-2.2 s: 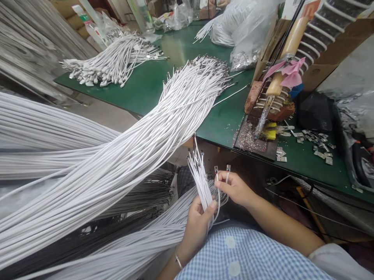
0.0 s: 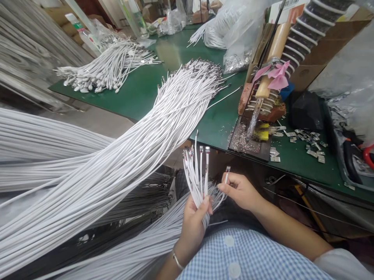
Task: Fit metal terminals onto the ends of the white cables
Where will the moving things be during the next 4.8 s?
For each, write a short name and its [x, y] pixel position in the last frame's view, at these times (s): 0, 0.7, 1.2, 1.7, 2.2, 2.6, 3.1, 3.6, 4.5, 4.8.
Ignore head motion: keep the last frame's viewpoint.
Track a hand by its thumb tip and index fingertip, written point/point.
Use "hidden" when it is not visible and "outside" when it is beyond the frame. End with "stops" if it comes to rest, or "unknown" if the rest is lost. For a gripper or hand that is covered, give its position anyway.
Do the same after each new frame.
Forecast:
bunch of white cables with metal ends: [198, 187] [198, 187] [199, 186] [203, 188] [204, 189] [204, 189] [203, 190] [207, 190] [195, 185] [198, 186]
left hand: [207, 196]/[207, 197] [208, 199]/[209, 196] [210, 199]/[211, 199] [210, 199]/[213, 195] [214, 202]/[215, 201] [214, 201]/[214, 199] [213, 201]/[213, 197] [217, 202]/[218, 199] [203, 192]/[203, 187] [210, 195]/[210, 191]
right hand: [218, 185]/[229, 193] [219, 181]/[226, 187] [214, 188]/[220, 191] [214, 183]/[224, 189] [216, 177]/[216, 185] [215, 182]/[221, 189] [215, 185]/[220, 189] [212, 178]/[215, 181] [212, 206]/[214, 207] [211, 191]/[212, 189]

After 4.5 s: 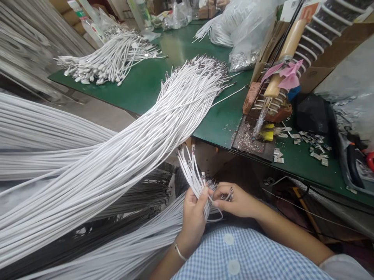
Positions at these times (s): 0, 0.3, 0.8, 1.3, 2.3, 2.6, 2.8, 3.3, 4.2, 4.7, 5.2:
bunch of white cables with metal ends: [197, 182] [200, 183] [202, 183] [215, 170] [232, 145] [232, 145] [232, 145] [225, 165] [207, 184] stops
left hand: [205, 189]/[205, 185] [212, 193]/[211, 189] [213, 193]/[213, 193] [228, 178]/[224, 178] [249, 150]/[246, 152] [249, 150]/[246, 153] [249, 151]/[246, 154] [240, 172]/[237, 175] [220, 192]/[221, 192] [222, 194]/[218, 194] [218, 191]/[221, 192]
right hand: [213, 204]/[215, 205] [213, 189]/[214, 187] [216, 189]/[219, 188] [278, 179]/[260, 181] [260, 145]/[259, 148] [260, 147]/[260, 149] [262, 149]/[261, 151] [254, 172]/[251, 173] [224, 180]/[232, 184] [220, 189]/[223, 191] [221, 184]/[230, 191]

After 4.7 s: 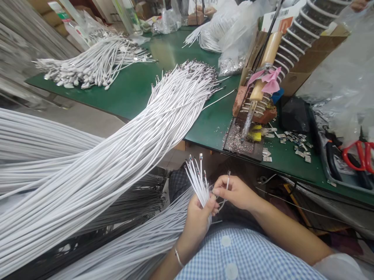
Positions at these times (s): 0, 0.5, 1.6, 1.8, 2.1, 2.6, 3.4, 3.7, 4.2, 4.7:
bunch of white cables with metal ends: [201, 189] [201, 188] [200, 188] [200, 188] [205, 189] [202, 189] [204, 189] [205, 190] [206, 191] [208, 193]
left hand: [215, 197]/[212, 197] [212, 194]/[215, 194] [211, 195]/[212, 194] [212, 195]/[213, 195] [216, 198]/[218, 195] [211, 193]/[215, 197] [214, 196]/[215, 194] [218, 198]/[218, 188] [216, 199]/[219, 195] [217, 201]/[220, 196]
right hand: [213, 192]/[216, 194] [214, 186]/[224, 192] [214, 183]/[216, 189] [215, 182]/[217, 188] [213, 184]/[217, 186] [213, 185]/[220, 190] [214, 186]/[221, 190] [211, 189]/[218, 193] [216, 183]/[221, 187] [215, 181]/[221, 187]

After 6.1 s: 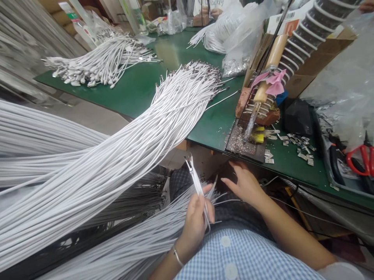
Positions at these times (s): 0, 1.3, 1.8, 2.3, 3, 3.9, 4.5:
bunch of white cables with metal ends: [199, 190] [210, 191] [217, 194] [221, 195] [223, 197] [219, 204] [220, 203]
left hand: [201, 194]/[210, 186] [213, 198]/[217, 202] [219, 201]/[220, 210] [220, 201]/[224, 205] [218, 199]/[226, 205] [226, 208]/[213, 184] [216, 204]/[220, 204]
right hand: [225, 178]/[226, 164] [221, 185]/[214, 192] [215, 192]/[221, 195] [218, 188]/[224, 190] [221, 183]/[227, 192] [212, 210]/[213, 211] [226, 193]/[224, 195]

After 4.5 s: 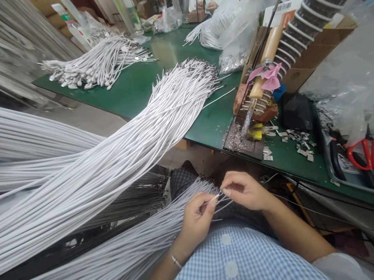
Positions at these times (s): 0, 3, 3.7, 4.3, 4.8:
bunch of white cables with metal ends: hidden hidden [139, 105] [120, 91] hidden
left hand: [215, 203]/[219, 203] [122, 187]/[135, 164] [139, 106]/[140, 99] [136, 104]/[122, 92] unknown
right hand: [224, 192]/[222, 194] [228, 200]/[230, 204] [229, 199]/[232, 201] [230, 199]/[232, 202] [226, 202]/[230, 203]

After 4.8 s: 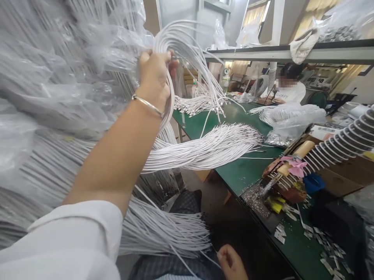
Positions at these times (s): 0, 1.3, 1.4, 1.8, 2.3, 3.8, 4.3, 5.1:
bunch of white cables with metal ends: [167, 51] [181, 213] [187, 215] [195, 214] [198, 219] [200, 222] [202, 220] [205, 227]
left hand: [170, 59]/[165, 49] [189, 236]/[196, 237] [195, 232]/[198, 243] [200, 228]/[200, 234] [203, 237]/[203, 245] [202, 240]/[202, 246] [204, 238]/[205, 242] [205, 250]/[203, 257]
right hand: [218, 253]/[220, 261] [169, 267]/[168, 279] [175, 276]/outside [217, 235]/[217, 241] [213, 225]/[214, 240] [212, 223]/[217, 233] [217, 221]/[216, 231] [223, 211]/[223, 220]

